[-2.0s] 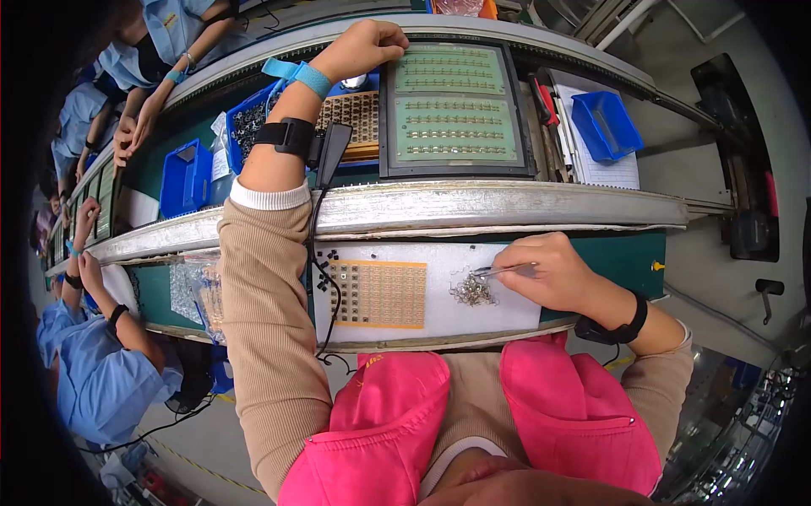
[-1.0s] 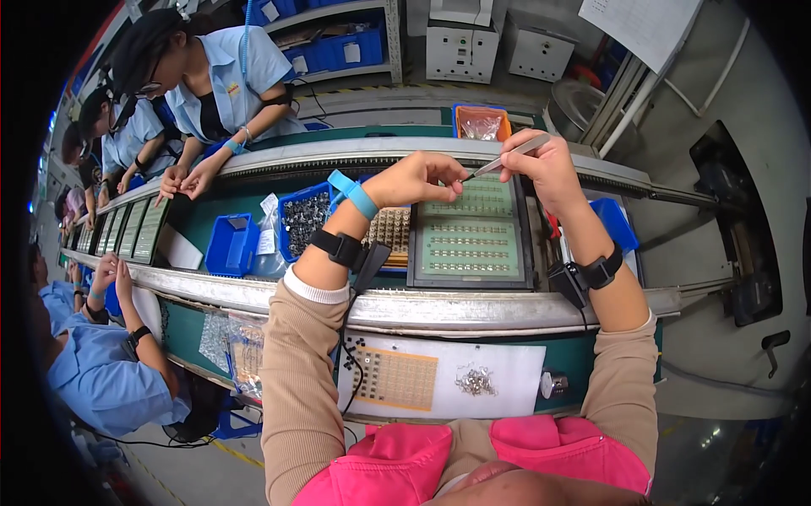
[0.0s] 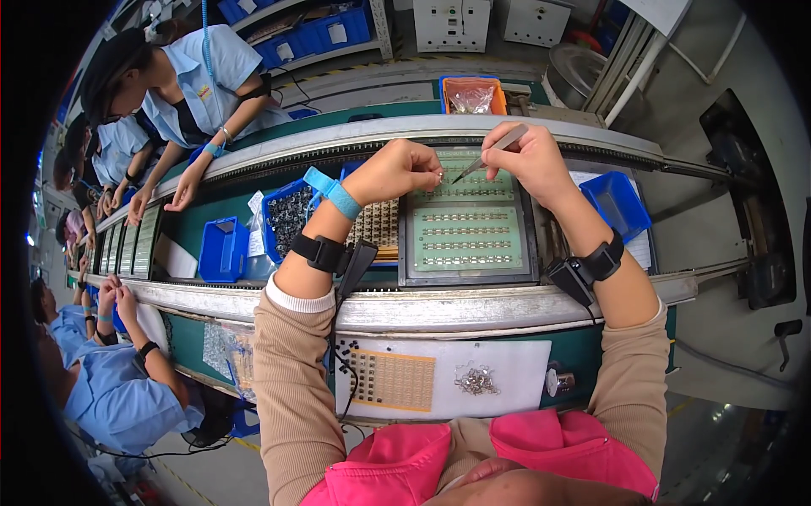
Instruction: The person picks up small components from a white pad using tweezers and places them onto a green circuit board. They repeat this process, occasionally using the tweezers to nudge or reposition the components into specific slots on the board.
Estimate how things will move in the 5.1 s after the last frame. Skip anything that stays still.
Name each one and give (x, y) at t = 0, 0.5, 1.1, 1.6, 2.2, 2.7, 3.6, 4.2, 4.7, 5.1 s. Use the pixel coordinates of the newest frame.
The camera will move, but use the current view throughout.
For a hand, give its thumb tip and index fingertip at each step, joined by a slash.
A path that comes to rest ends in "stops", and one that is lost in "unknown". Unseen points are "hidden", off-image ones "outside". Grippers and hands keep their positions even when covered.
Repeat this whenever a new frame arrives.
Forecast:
metal tweezers: (490, 154) (487, 153) (478, 163) (477, 169) (479, 172) (495, 143) (504, 129) (514, 126) stops
left hand: (439, 182)/(438, 180) (439, 188)/(437, 187) (436, 193)/(437, 190) (437, 197)/(436, 194) (436, 193)/(435, 190) (440, 175)/(441, 174) (455, 153)/(453, 149) (475, 158)/(475, 155) stops
right hand: (484, 156)/(485, 153) (483, 154)/(482, 149) (473, 169)/(472, 162) (472, 175)/(470, 170) (474, 179)/(473, 176) (491, 149)/(490, 140) (503, 134)/(501, 128) (510, 133)/(509, 127) stops

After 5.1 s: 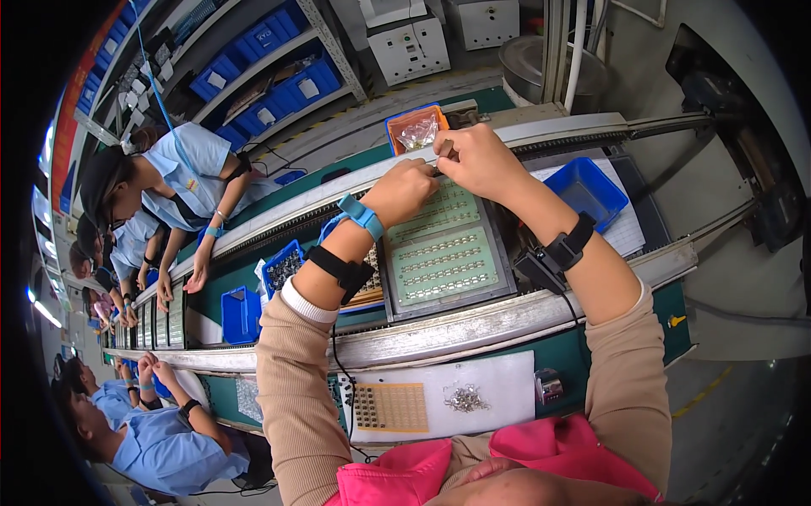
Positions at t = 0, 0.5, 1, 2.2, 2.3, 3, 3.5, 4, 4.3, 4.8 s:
metal tweezers: (445, 152) (464, 138) (470, 149) (415, 213) (415, 213) (420, 192) (429, 179) (427, 185) (432, 177) (449, 142)
left hand: (428, 193)/(428, 191) (418, 191)/(418, 189) (381, 244)/(386, 237) (392, 237)/(394, 231) (392, 237)/(394, 231) (398, 238)/(399, 230) (403, 222)/(398, 218) (403, 221)/(399, 217) (408, 210)/(408, 204) (427, 187)/(426, 186)
right hand: (444, 159)/(444, 153) (470, 151)/(468, 143) (479, 160)/(475, 155) (410, 224)/(412, 222) (411, 223)/(412, 221) (416, 198)/(416, 197) (424, 185)/(424, 181) (422, 193)/(420, 190) (428, 185)/(426, 182) (445, 148)/(446, 142)

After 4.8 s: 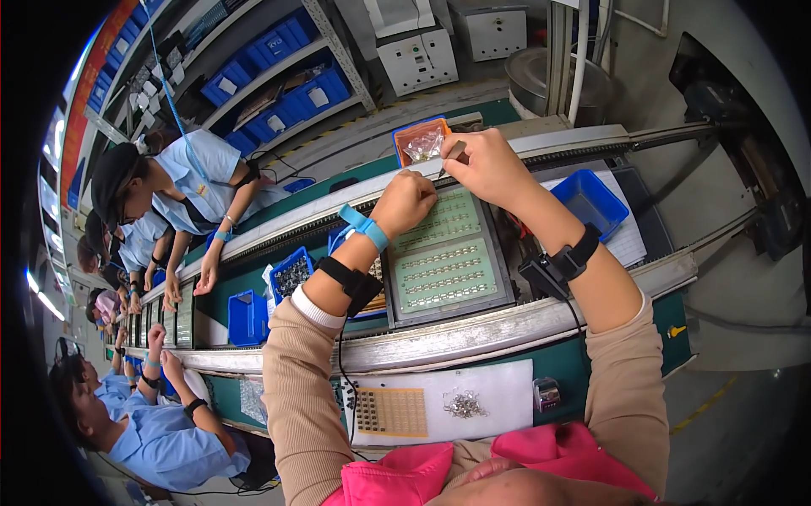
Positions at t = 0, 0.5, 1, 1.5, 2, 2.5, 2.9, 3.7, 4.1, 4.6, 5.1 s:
metal tweezers: (452, 156) (450, 159) (447, 163) (447, 173) (451, 168) (458, 158) (457, 159) (447, 157) (443, 159) stops
left hand: (431, 199)/(430, 198) (432, 198)/(433, 198) (421, 197)/(423, 193) (425, 202)/(428, 197) (429, 202)/(434, 195) (432, 199)/(436, 191) (432, 203)/(434, 196) (414, 180)/(418, 183) (411, 177)/(414, 181) (412, 185)/(415, 188) (411, 191)/(414, 188)
right hand: (449, 161)/(449, 156) (447, 164)/(447, 159) (445, 173)/(444, 166) (446, 182)/(444, 177) (449, 178)/(448, 177) (453, 166)/(452, 165) (451, 167)/(450, 166) (442, 161)/(441, 157) (440, 163)/(437, 160) (440, 169)/(436, 168) (439, 172)/(436, 170)

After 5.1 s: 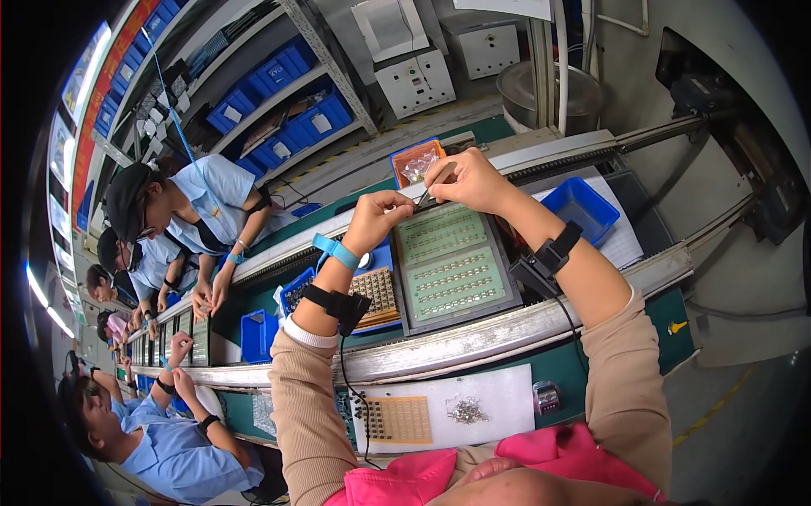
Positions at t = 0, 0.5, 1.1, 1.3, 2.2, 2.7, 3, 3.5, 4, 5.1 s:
metal tweezers: (436, 183) (440, 181) (450, 175) (450, 177) (448, 179) (451, 178) stops
left hand: (410, 210)/(413, 207) (415, 206)/(414, 203) (440, 209)/(439, 209) (441, 211)/(438, 211) (440, 211)/(441, 208) (442, 213)/(442, 209) (444, 213)/(444, 209) stops
right hand: (433, 191)/(429, 189) (435, 189)/(432, 187) (454, 184)/(451, 179) (453, 186)/(449, 181) (451, 191)/(447, 186) stops

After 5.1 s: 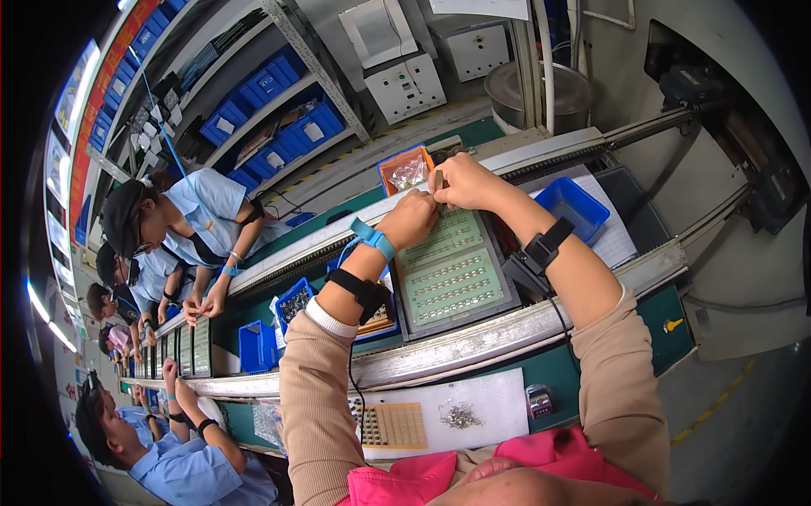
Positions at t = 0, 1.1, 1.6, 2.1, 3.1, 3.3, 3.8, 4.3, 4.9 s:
metal tweezers: (438, 182) (437, 184) (437, 185) (438, 184) (485, 167) (482, 182) (462, 169) (487, 397) (479, 420)
black tray with green circuit boards: (449, 262) (449, 262) (449, 262) (449, 262) (449, 262) (449, 262) (449, 262) (417, 274) (403, 277)
left hand: (436, 215)/(436, 210) (435, 215)/(438, 210) (431, 222)/(434, 214) (433, 217)/(434, 214) (349, 214)/(357, 213) (344, 215)/(352, 214) (326, 206)/(335, 210) (375, 262)/(370, 266) (358, 265)/(357, 259)
right hand: (439, 195)/(438, 193) (442, 197)/(437, 196) (439, 194)/(437, 194) (439, 194)/(437, 194) (487, 159)/(490, 159) (488, 196)/(489, 198) (459, 177)/(458, 168) (491, 404)/(481, 396) (490, 424)/(484, 421)

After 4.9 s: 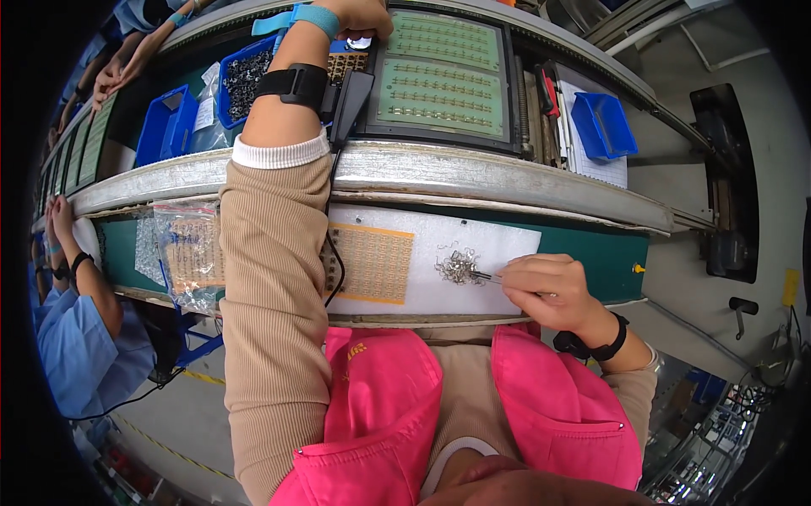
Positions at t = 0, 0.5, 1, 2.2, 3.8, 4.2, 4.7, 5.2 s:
metal tweezers: (497, 280) (579, 173) outside (508, 12) (509, 7) (478, 16) (476, 20) (491, 17)
left hand: (387, 35)/(383, 31) (434, 6)/(426, 12) outside (451, 17)/(448, 19) (435, 28)/(437, 24) (434, 30)/(434, 26) (439, 29)/(438, 26) (446, 29)/(447, 26)
right hand: (508, 287)/(507, 282) (585, 179)/(580, 166) (502, 7)/outside (504, 18)/(500, 11) (507, 9)/(508, 4) (480, 21)/(475, 15) (478, 25)/(472, 19) (492, 20)/(488, 15)

